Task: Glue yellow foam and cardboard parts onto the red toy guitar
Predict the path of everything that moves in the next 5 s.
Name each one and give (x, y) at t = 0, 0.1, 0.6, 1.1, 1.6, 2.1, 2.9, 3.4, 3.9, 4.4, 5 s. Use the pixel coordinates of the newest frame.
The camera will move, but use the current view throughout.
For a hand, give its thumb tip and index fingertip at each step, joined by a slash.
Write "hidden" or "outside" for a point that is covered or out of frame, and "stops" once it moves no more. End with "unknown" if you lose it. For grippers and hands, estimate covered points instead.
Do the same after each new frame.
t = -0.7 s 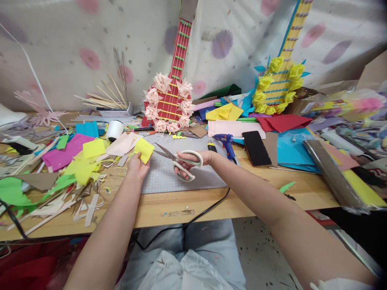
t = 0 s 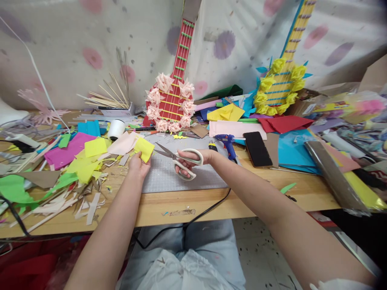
white-handled scissors: (180, 160) (180, 160) (180, 160) (180, 160) (179, 159) (181, 158) (175, 155) stops
folded yellow paper stack: (144, 149) (144, 149) (144, 148) (142, 148) (141, 147) (143, 147) (148, 146) (147, 146) (147, 146) (150, 146) (152, 147)
left hand: (141, 151)/(143, 145) (141, 151)/(142, 145) (141, 151)/(142, 145) (139, 150)/(139, 143) (138, 150)/(136, 142) (139, 149)/(138, 142) (144, 149)/(146, 141) (151, 147)/(148, 142) (152, 147)/(148, 142) (156, 148)/(152, 142) (157, 149)/(155, 143)
right hand: (176, 149)/(178, 174) (176, 149)/(177, 174) (176, 149)/(177, 173) (176, 149)/(177, 173) (176, 147)/(178, 172) (178, 145)/(178, 169) (175, 140)/(170, 165) (177, 139)/(170, 165) (175, 143)/(175, 164) (176, 139)/(171, 164) (174, 141)/(172, 162)

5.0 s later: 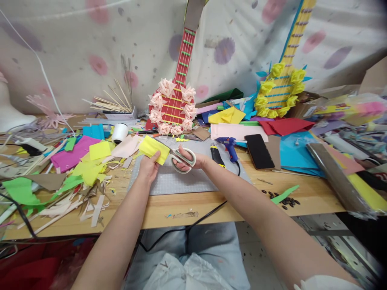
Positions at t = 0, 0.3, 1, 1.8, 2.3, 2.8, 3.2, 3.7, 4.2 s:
white-handled scissors: (176, 155) (177, 155) (176, 152) (189, 141) (196, 138) (188, 146) (184, 156) (180, 161) (179, 160)
folded yellow paper stack: (155, 150) (157, 151) (159, 151) (168, 160) (171, 140) (157, 145) (148, 148) stops
left hand: (160, 152)/(158, 146) (164, 152)/(160, 147) (165, 153)/(161, 147) (170, 166)/(173, 154) (157, 137)/(163, 135) (158, 147)/(157, 143) (148, 151)/(147, 143) (146, 151)/(144, 145) (146, 152)/(144, 145)
right hand: (177, 144)/(175, 164) (177, 142)/(173, 163) (176, 139)/(173, 159) (179, 152)/(184, 147) (183, 141)/(187, 140) (177, 148)/(181, 150) (183, 154)/(182, 166) (178, 154)/(178, 174) (178, 153)/(177, 173)

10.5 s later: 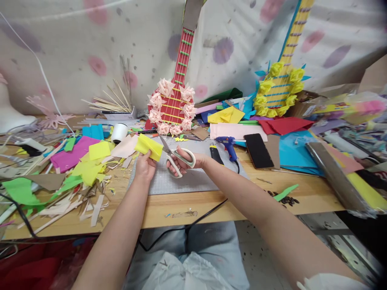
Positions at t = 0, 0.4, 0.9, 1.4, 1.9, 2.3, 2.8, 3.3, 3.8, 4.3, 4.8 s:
white-handled scissors: (175, 156) (178, 156) (181, 157) (180, 158) (177, 155) (175, 153) (176, 154) (179, 154) (174, 150) (186, 148) (179, 150)
folded yellow paper stack: (149, 147) (151, 148) (150, 148) (151, 148) (156, 150) (156, 150) (157, 151) (158, 150) (157, 150) (158, 151) (165, 154)
left hand: (151, 150)/(147, 143) (152, 149)/(151, 144) (152, 149)/(149, 143) (153, 149)/(150, 143) (159, 150)/(156, 144) (159, 151)/(156, 144) (161, 151)/(158, 146) (161, 152)/(158, 145) (163, 151)/(159, 146) (161, 152)/(157, 146) (169, 156)/(164, 150)
right hand: (175, 144)/(169, 168) (178, 144)/(171, 167) (181, 142)/(177, 167) (178, 146)/(178, 166) (178, 142)/(173, 165) (175, 145)/(175, 162) (175, 143)/(174, 164) (177, 143)/(177, 164) (172, 140)/(173, 160) (179, 152)/(186, 152) (181, 149)/(180, 145)

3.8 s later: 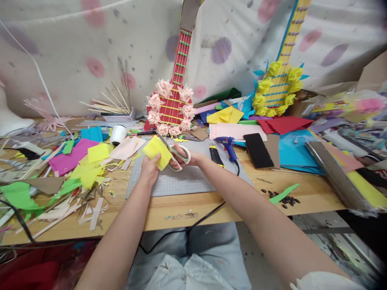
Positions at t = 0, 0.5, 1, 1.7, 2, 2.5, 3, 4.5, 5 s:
white-handled scissors: (173, 152) (186, 150) (204, 150) stops
folded yellow paper stack: (157, 151) (158, 152) (165, 155) (172, 157) (175, 155) (188, 148) (188, 149) (180, 158) (180, 159)
small yellow paper piece: hidden hidden hidden hidden hidden (150, 152) (143, 150) (141, 156) (141, 156)
left hand: (162, 153)/(159, 147) (161, 153)/(157, 147) (169, 158)/(164, 152) (174, 162)/(166, 155) (173, 162)/(164, 152) (152, 152)/(142, 147) (141, 151)/(126, 140) (174, 160)/(175, 156) (173, 158)/(169, 148)
right hand: (172, 142)/(173, 162) (179, 153)/(185, 153) (181, 150)/(180, 146) (183, 154)/(186, 154) (185, 153)/(189, 152) (193, 148)/(198, 149) (193, 148)/(196, 149) (185, 156)/(187, 154) (185, 156)/(188, 155)

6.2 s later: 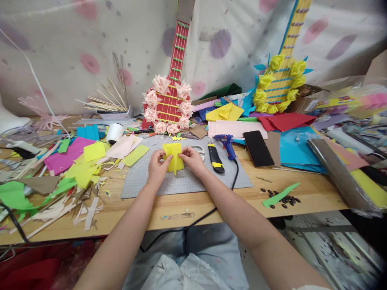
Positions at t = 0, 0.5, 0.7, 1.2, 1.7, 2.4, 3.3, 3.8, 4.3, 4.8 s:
folded yellow paper stack: (174, 157) (177, 153) (178, 151) (169, 162) (168, 163) (175, 169) stops
thin yellow paper sheet: hidden hidden hidden (145, 139) (142, 143) (165, 150) (175, 152) (178, 145) (179, 146) (176, 149)
left hand: (171, 156)/(167, 155) (171, 149)/(169, 148) (172, 147)/(170, 145) (140, 135)/(137, 135) (137, 141)/(137, 138) (163, 143)/(159, 146) (168, 155)/(158, 141) (175, 143)/(170, 145) (177, 145)/(172, 148) (173, 148)/(167, 141)
right hand: (178, 154)/(182, 153) (180, 152)/(185, 151) (181, 151)/(185, 149) (172, 159)/(174, 157) (174, 158)/(173, 157) (167, 143)/(170, 142) (183, 141)/(183, 140) (176, 141)/(178, 135) (174, 140)/(175, 138) (180, 145)/(188, 135)

